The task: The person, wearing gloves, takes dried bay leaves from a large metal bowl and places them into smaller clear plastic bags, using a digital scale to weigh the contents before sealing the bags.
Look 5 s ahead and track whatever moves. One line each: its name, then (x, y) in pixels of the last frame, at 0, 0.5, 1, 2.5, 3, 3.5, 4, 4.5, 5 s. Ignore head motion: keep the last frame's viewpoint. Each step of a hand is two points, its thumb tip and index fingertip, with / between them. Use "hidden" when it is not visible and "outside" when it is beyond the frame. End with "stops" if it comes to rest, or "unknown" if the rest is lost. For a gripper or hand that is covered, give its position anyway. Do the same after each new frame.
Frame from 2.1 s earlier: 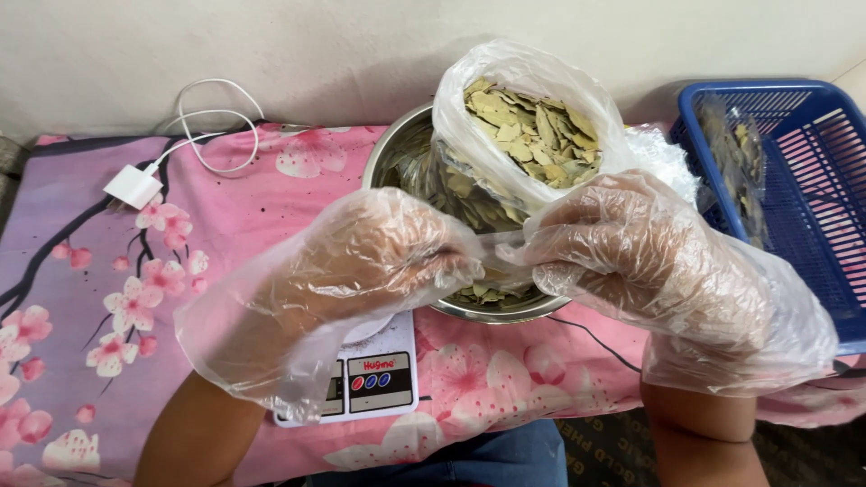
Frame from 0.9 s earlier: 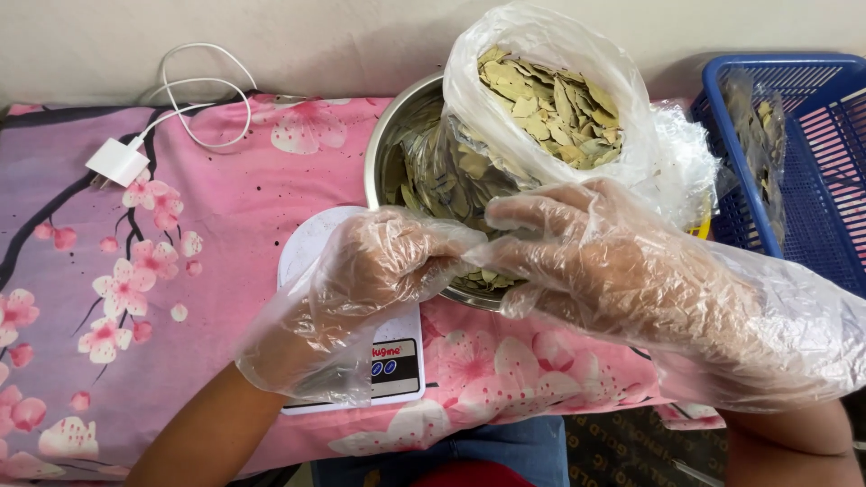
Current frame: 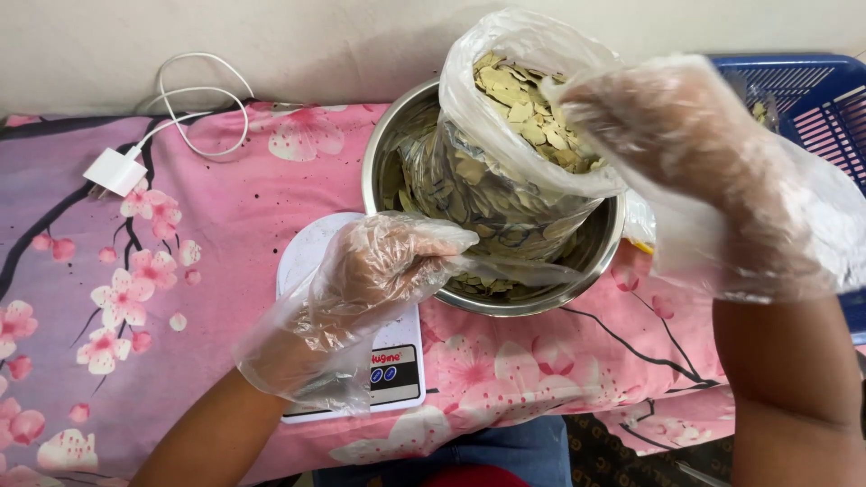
small clear plastic bag: (507, 272) (493, 264) (498, 243) (488, 221) (483, 217) (478, 222) (483, 213) stops
pinch of dried bay leaves: hidden (505, 80) (534, 64) (553, 183) (543, 187) (492, 185) (525, 156) (540, 152) (515, 169)
left hand: (458, 258)/(459, 248) (444, 246)/(440, 236) (442, 241)/(439, 231) (437, 231)/(433, 225) stops
right hand: (568, 117)/(565, 98) (508, 120)/(500, 97) (538, 93)/(530, 83) (555, 183)/(564, 161) (547, 189)/(551, 166) (490, 193)/(495, 175) (509, 165)/(520, 156) (522, 155)/(535, 155) (504, 177)/(514, 163)

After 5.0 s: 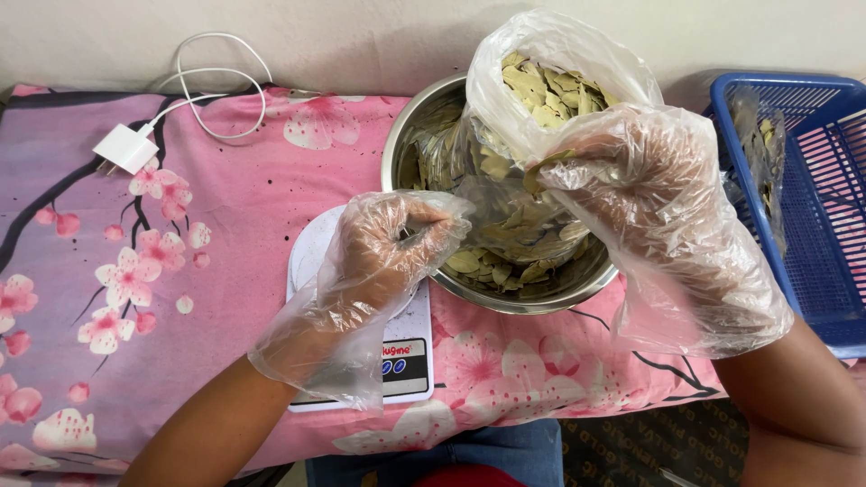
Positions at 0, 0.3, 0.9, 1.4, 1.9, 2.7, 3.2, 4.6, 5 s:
small clear plastic bag: (501, 210) (500, 209) (501, 209) (500, 184) (497, 212) (490, 224) (497, 230) (497, 219) (497, 215)
pinch of dried bay leaves: (544, 168) (540, 179) (501, 205) (494, 174) (483, 217) hidden hidden hidden hidden
pinch of dried bay leaves: hidden hidden hidden hidden hidden hidden (521, 71) (562, 157) (547, 169)
left hand: (456, 226)/(453, 221) (453, 225)/(450, 220) (454, 222)/(452, 214) (462, 229)/(451, 171) (461, 229)/(468, 206) (462, 225)/(464, 215) (460, 224)/(467, 213) (456, 224)/(459, 215) (458, 224)/(459, 208)
right hand: (532, 174)/(543, 161) (546, 172)/(549, 171) (545, 178)/(552, 127) (565, 156)/(566, 157) (542, 185)/(544, 191) (655, 103)/(640, 102) (510, 98)/(512, 90) (592, 163)/(600, 140) (565, 170)/(580, 159)

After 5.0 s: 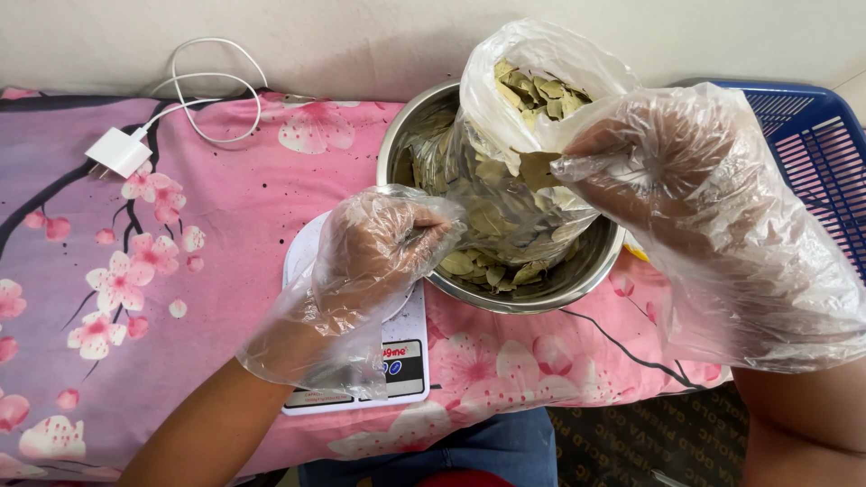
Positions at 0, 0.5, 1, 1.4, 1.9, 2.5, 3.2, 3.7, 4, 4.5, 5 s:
small clear plastic bag: (490, 216) (490, 217) (488, 214) (486, 209) (479, 201) (489, 221) (485, 192) (482, 218) (490, 196) (480, 215) (482, 266)
pinch of dried bay leaves: (539, 170) (539, 181) (520, 172) (507, 185) (490, 182) (487, 215) (489, 181) (468, 215) hidden hidden hidden
left hand: (452, 226)/(452, 210) (450, 224)/(451, 217) (454, 224)/(455, 220) (451, 225)/(452, 220) (441, 217)/(439, 210) (454, 229)/(453, 230) (463, 258)/(429, 140) (460, 237)/(475, 216) (458, 256)/(452, 174) (459, 244)/(473, 225) (453, 247)/(449, 234)
right hand: (556, 171)/(569, 161) (548, 181)/(561, 176) (540, 169)/(555, 173) (521, 183)/(530, 179) (566, 159)/(565, 106) (550, 188)/(518, 110) (571, 158)/(572, 160) (529, 201)/(526, 191) (537, 173)/(539, 194) (572, 172)/(570, 188) (580, 117)/(568, 102)

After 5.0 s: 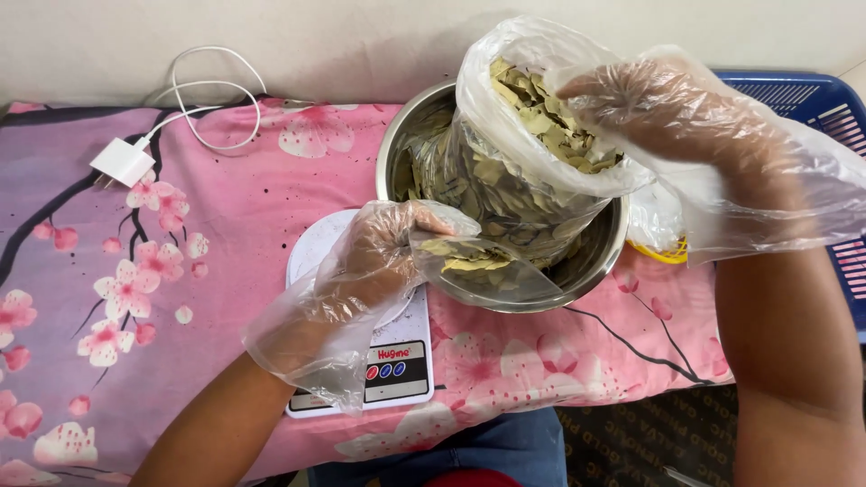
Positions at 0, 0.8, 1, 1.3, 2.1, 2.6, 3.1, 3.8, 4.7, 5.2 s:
small clear plastic bag: (484, 268) (490, 210) (491, 210) (491, 211) (490, 212) (490, 210) (490, 212) (474, 200) (475, 220) (471, 234)
pinch of dried bay leaves: hidden (539, 109) (543, 104) (546, 102) (534, 102) (575, 91) (510, 183) (474, 207) hidden hidden
left hand: (455, 249)/(450, 236) (461, 237)/(463, 235) (461, 235)/(468, 230) (459, 236)/(469, 228) (464, 236)/(473, 232) (462, 234)/(474, 214) (457, 232)/(453, 242) (457, 232)/(458, 223) (469, 250)/(490, 225) (466, 259)/(476, 226)
right hand: (580, 115)/(567, 101) (561, 99)/(553, 96) (569, 91)/(558, 81) (571, 94)/(558, 81) (537, 122)/(527, 117) (596, 109)/(594, 76) (539, 170)/(537, 157) (526, 188)/(516, 161) (513, 192)/(512, 185) (506, 226)/(499, 213)

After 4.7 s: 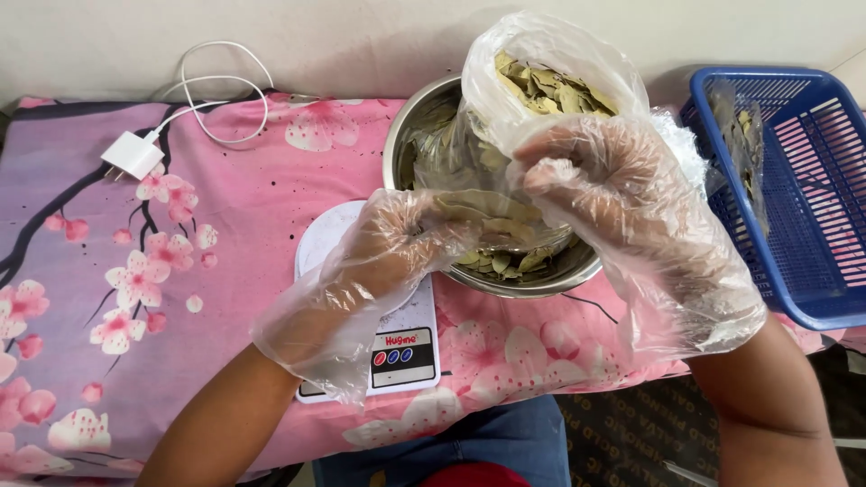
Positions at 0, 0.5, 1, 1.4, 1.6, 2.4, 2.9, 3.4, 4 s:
small clear plastic bag: (480, 206) (476, 220) (476, 215) (440, 175) (461, 201) (466, 219) stops
pinch of dried bay leaves: hidden hidden hidden hidden hidden hidden hidden (581, 133) (603, 65)
left hand: (474, 235)/(494, 212) (471, 245)/(480, 213) (469, 247)/(480, 214) (418, 213)/(431, 176) (460, 227)/(473, 208) (470, 236)/(489, 219) stops
right hand: (517, 177)/(516, 172) (510, 211)/(503, 200) (526, 187)/(516, 197) (596, 88)/(612, 106) (566, 96)/(563, 76) (594, 78)/(586, 85) (605, 92)/(588, 80) (601, 147)/(597, 153) (632, 62)/(632, 48)

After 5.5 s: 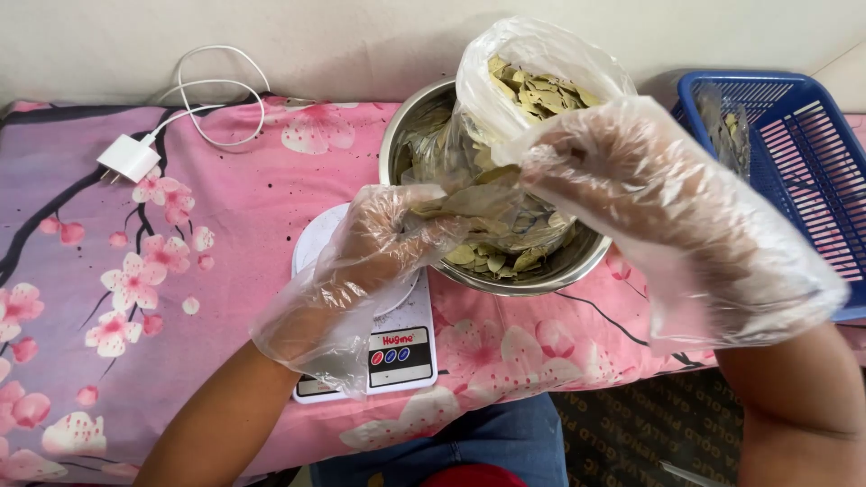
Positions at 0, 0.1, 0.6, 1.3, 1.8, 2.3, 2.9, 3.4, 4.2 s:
small clear plastic bag: (467, 206) (467, 211) (486, 214) (480, 265) (476, 284) (469, 279) (449, 279) (437, 268) (437, 268)
left hand: (462, 227)/(467, 220) (464, 234)/(479, 208) (398, 229)/(433, 142) (442, 250)/(451, 240) (374, 404)/(382, 345) (400, 417)/(381, 335) (335, 413)/(281, 332) (389, 413)/(382, 338) (393, 422)/(386, 341)
right hand: (519, 175)/(530, 194) (513, 180)/(511, 192) (567, 190)/(568, 221) (499, 275)/(492, 270) (492, 300)/(494, 311) (488, 291)/(528, 318) (466, 299)/(476, 321) (460, 290)/(486, 319) (460, 289)/(475, 310)

